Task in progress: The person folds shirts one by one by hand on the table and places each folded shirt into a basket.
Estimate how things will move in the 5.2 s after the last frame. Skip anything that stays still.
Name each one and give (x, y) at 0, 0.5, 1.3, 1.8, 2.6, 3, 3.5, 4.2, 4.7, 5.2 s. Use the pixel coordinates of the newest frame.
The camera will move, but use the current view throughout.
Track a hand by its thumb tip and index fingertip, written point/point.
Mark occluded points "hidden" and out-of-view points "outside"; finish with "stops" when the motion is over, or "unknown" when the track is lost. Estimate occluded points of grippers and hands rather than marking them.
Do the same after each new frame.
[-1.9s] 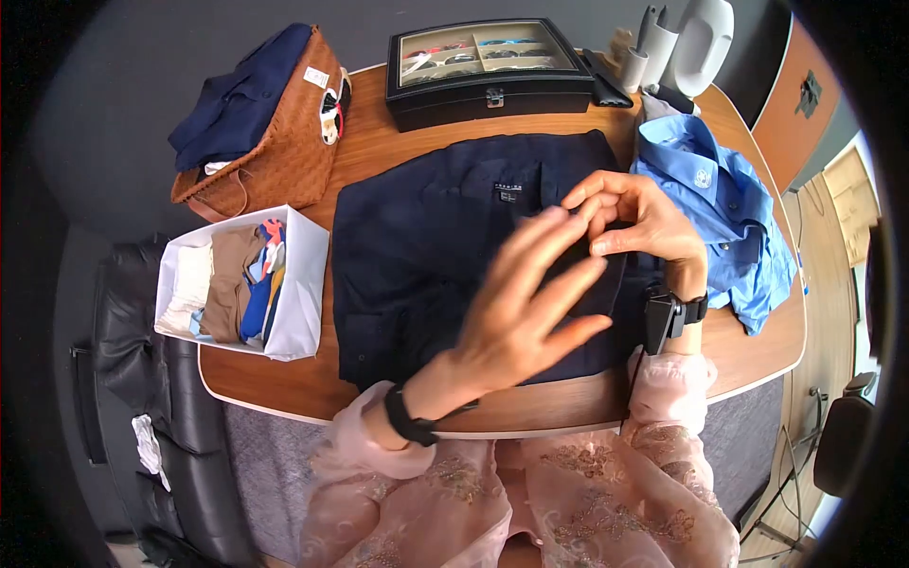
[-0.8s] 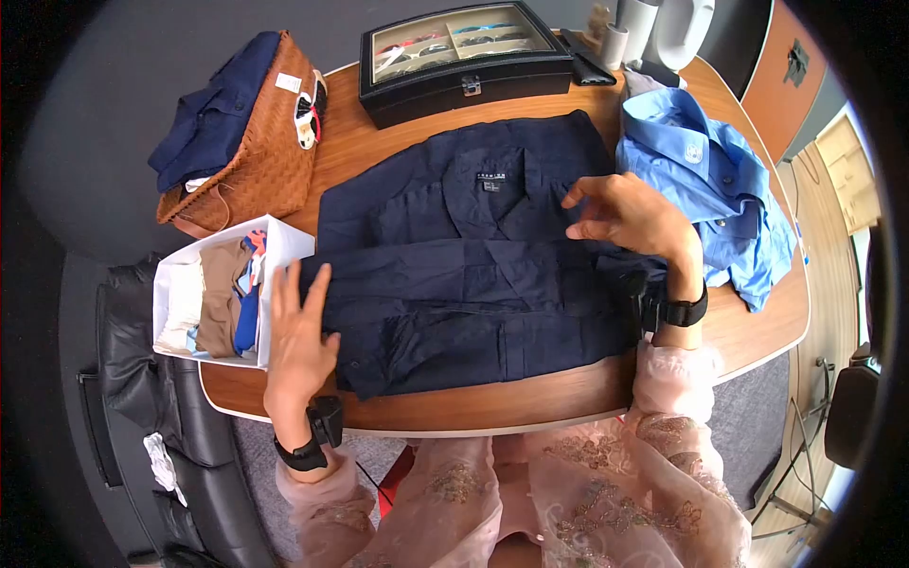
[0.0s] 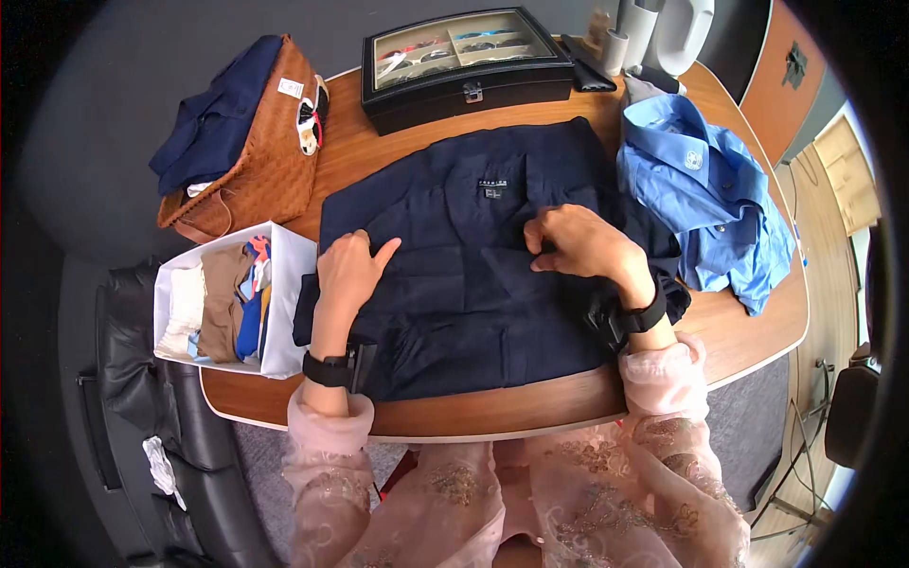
navy collared shirt: (469, 267) (480, 264) (482, 265) (479, 263) (473, 251) (471, 255) (470, 258) (475, 256) (470, 251) (475, 248)
left hand: (388, 242)/(365, 247) (332, 226)/(333, 225) (374, 230)/(364, 213) (332, 213)/(327, 215) (428, 271)/(404, 227) (398, 300)/(394, 278) (395, 314)/(394, 301) (385, 308)/(387, 277) (422, 366)/(420, 313) (474, 354)/(486, 299)
right hand: (541, 265)/(541, 248) (601, 246)/(601, 232) (580, 216)/(583, 197) (591, 178)/(600, 175) (557, 240)/(543, 190) (590, 244)/(571, 206) (614, 267)/(605, 253) (606, 235)/(591, 217) (602, 311)/(601, 264) (593, 343)/(587, 271)

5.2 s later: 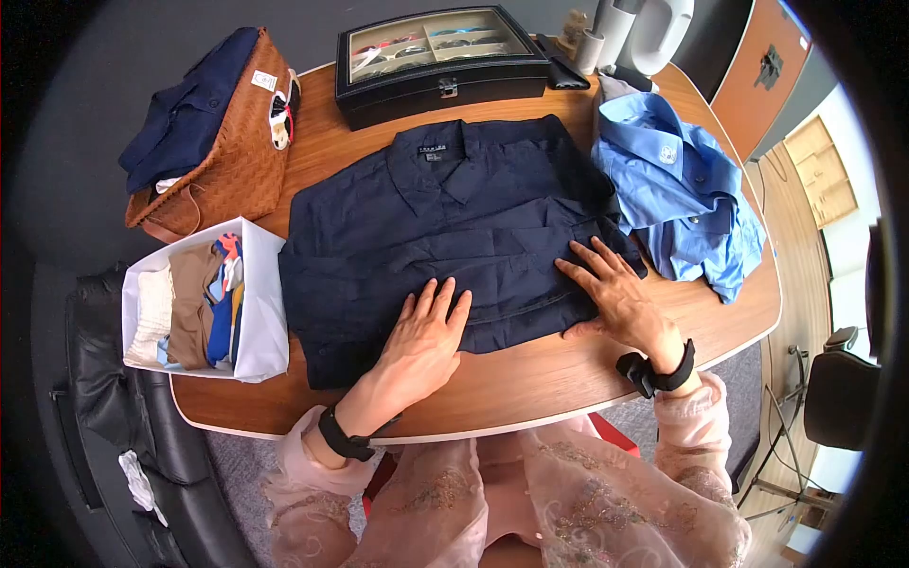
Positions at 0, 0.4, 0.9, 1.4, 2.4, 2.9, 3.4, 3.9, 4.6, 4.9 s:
navy collared shirt: (452, 241) (451, 240) (450, 239) (451, 245) (454, 265) (446, 267) (425, 247) (453, 273) (446, 283) (448, 281)
left hand: (454, 349)/(464, 292) (430, 330)/(446, 291) (424, 326)/(436, 289) (468, 330)/(472, 280) (494, 345)/(511, 301) (492, 352)/(512, 312) (439, 350)/(447, 344) (546, 402)/(563, 374) (438, 367)/(450, 324) (430, 365)/(440, 326)
right hand: (573, 334)/(564, 263) (574, 314)/(548, 274) (584, 289)/(554, 256) (580, 303)/(555, 263) (523, 198)/(504, 137) (520, 208)/(525, 166) (526, 114)/(500, 109) (586, 147)/(570, 133) (428, 190)/(454, 146) (448, 210)/(466, 173)

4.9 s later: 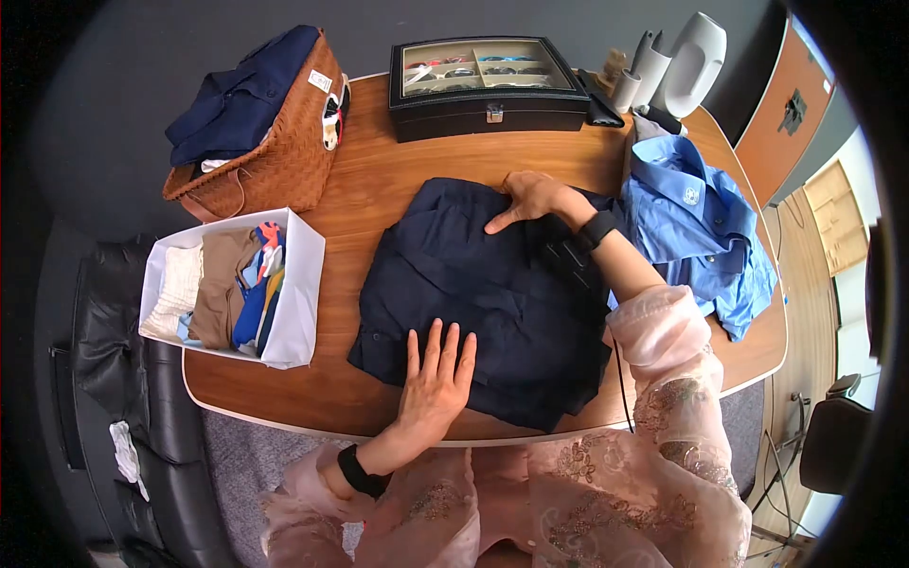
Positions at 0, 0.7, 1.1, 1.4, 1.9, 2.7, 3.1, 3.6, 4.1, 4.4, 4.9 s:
navy collared shirt: (480, 295) (530, 300) (499, 308) (506, 307) (517, 308) (265, 5) (253, 78) (262, 69) (244, 77) (235, 75) (235, 72)
left hand: (455, 372)/(470, 336) (483, 404)/(496, 371) (400, 378)/(423, 334) (411, 323)/(413, 296) (490, 334)/(489, 305) outside (227, 86)/(202, 79) (239, 88)/(236, 77) (247, 126)/(247, 89) (261, 116)/(266, 96) (262, 131)/(262, 123)
right hand: (487, 229)/(505, 196) (569, 154)/(548, 144) (519, 190)/(526, 177) (581, 217)/(588, 218) (555, 344)/(572, 325) (562, 301)/(552, 300) stops

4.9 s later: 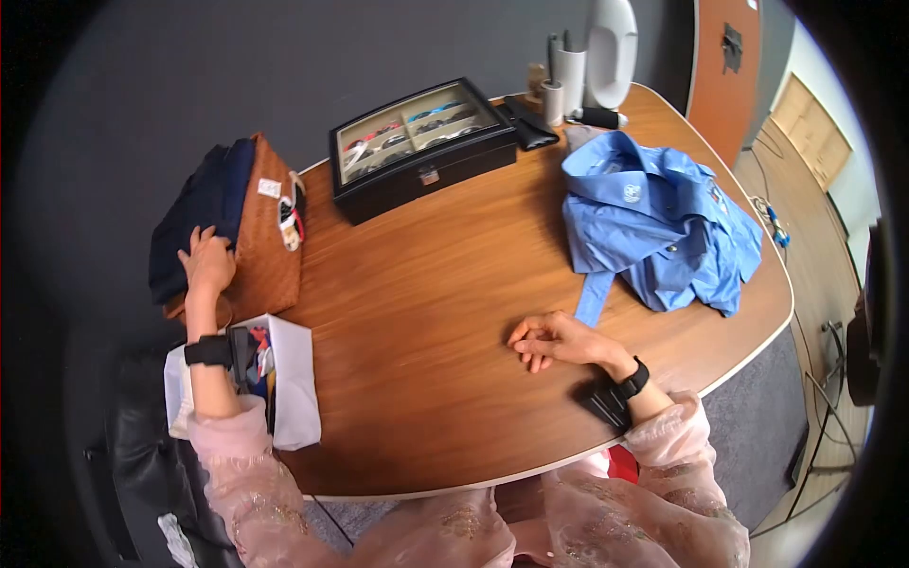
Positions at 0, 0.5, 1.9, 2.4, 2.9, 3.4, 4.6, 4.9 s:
navy collared shirt: (187, 216) (174, 244) stops
light blue uniform shirt: (660, 223) (660, 223) (550, 288) (432, 422) (376, 371) (382, 385) (221, 350) (268, 329)
small white box with gray cloth: (581, 136) (581, 136) (581, 136) (581, 136) (581, 136) (588, 164) (545, 171) (545, 171)
left hand: (229, 252)/(228, 244) (399, 270)/(394, 258) (407, 375)/(394, 326) (256, 397)/(246, 380) (151, 344)/(145, 321) (172, 343)/(175, 320) (43, 345)/(40, 324) (54, 373)/(50, 358)
right hand: (519, 345)/(514, 346) (597, 237)/(612, 214) (520, 401)/(499, 346) (516, 392)/(513, 343) (493, 286)/(486, 253) (567, 218)/(567, 194) outside outside

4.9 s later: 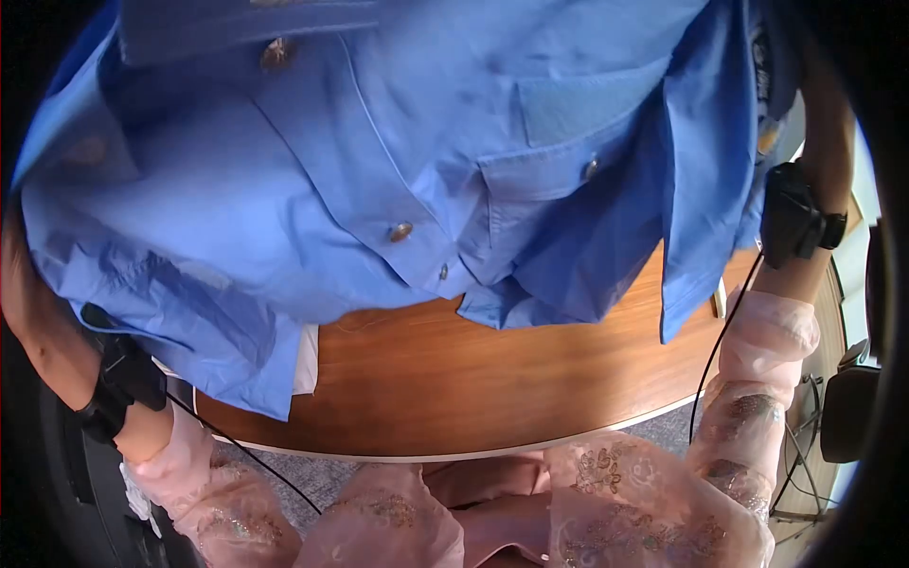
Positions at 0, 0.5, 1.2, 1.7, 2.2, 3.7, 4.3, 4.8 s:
light blue uniform shirt: (398, 170) (468, 230) (449, 230) (457, 225) (482, 261) (495, 288) (485, 141) (508, 314)
left hand: (40, 250)/(39, 238) (332, 136)/(323, 128) (359, 315)/(343, 317) (338, 288)/(334, 294) (230, 237)/(257, 230) (213, 240)/(225, 223) (155, 225)/(171, 202) (350, 373)/(346, 373)
right hand: outside (590, 101)/(589, 93) (548, 243)/(585, 259) (606, 172)/(600, 181) (708, 169)/(659, 180) (748, 169)/(733, 182) (787, 131)/(767, 115) (700, 307)/(699, 318)

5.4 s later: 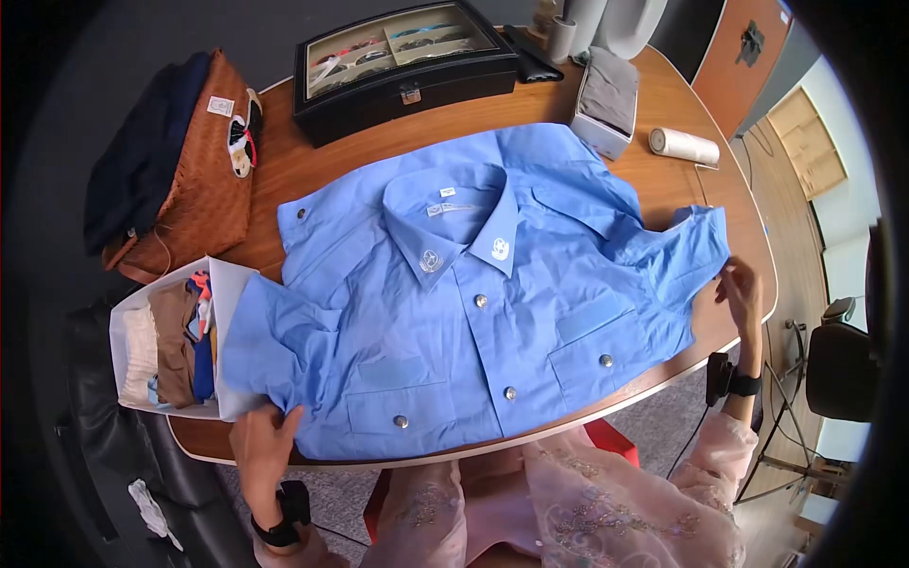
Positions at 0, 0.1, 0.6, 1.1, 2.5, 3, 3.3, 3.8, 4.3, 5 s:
light blue uniform shirt: (476, 305) (479, 304) (476, 298) (473, 299) (464, 300) (464, 300) (450, 294) (437, 317) (518, 303) (521, 287)
left hand: (299, 411)/(279, 428) (299, 401)/(277, 425) (574, 399)/(581, 377) (576, 391)/(582, 377) (586, 425)/(613, 384) (492, 413)/(512, 376) (461, 409)/(473, 375) (413, 399)/(405, 367) (429, 475)/(446, 443) (354, 310)/(422, 296)
right hand: (721, 267)/(718, 271) (733, 244)/(731, 242) (559, 209)/(538, 134) (558, 216)/(555, 178) (638, 185)/(635, 147) (575, 245)/(566, 180) (446, 198)/(448, 128) (457, 222)/(452, 186) (648, 90)/(626, 56) (581, 82)/(551, 71)

